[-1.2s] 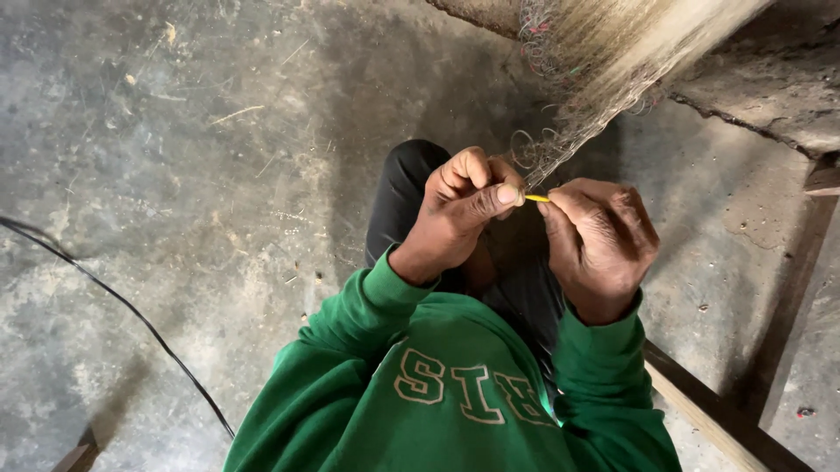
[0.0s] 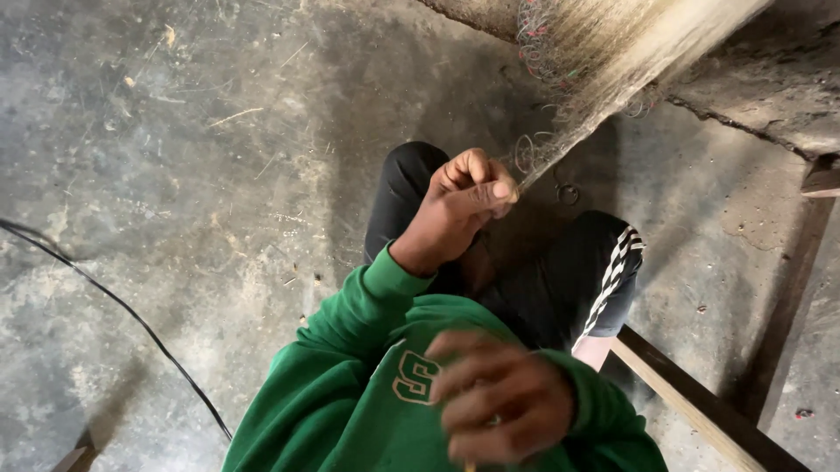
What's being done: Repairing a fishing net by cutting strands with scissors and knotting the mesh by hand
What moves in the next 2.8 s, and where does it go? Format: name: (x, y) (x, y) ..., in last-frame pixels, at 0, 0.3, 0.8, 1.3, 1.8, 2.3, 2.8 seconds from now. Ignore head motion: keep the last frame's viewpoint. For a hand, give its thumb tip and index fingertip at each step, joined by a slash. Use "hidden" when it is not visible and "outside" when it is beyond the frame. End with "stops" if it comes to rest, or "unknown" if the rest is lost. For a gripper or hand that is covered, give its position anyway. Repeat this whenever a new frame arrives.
yellow netting needle: (471, 464) (434, 438) (541, 353) (513, 206) (494, 237) (824, 434) (605, 265)
pale mesh fishing net: (612, 63) (616, 64) (617, 60) (609, 65) (613, 63) (624, 77) (648, 97)
left hand: (508, 189)/(470, 190) (509, 200)/(479, 198) (448, 185)/(464, 194) (460, 199)/(463, 213) (485, 187)/(497, 209) (528, 197)/(515, 197) (581, 206)/(595, 214)
right hand: (461, 438)/(459, 446) (443, 428)/(421, 437) (606, 350)/(541, 341) (517, 202)/(521, 207) (493, 216)/(509, 234) (839, 446)/outside (627, 268)/(590, 259)

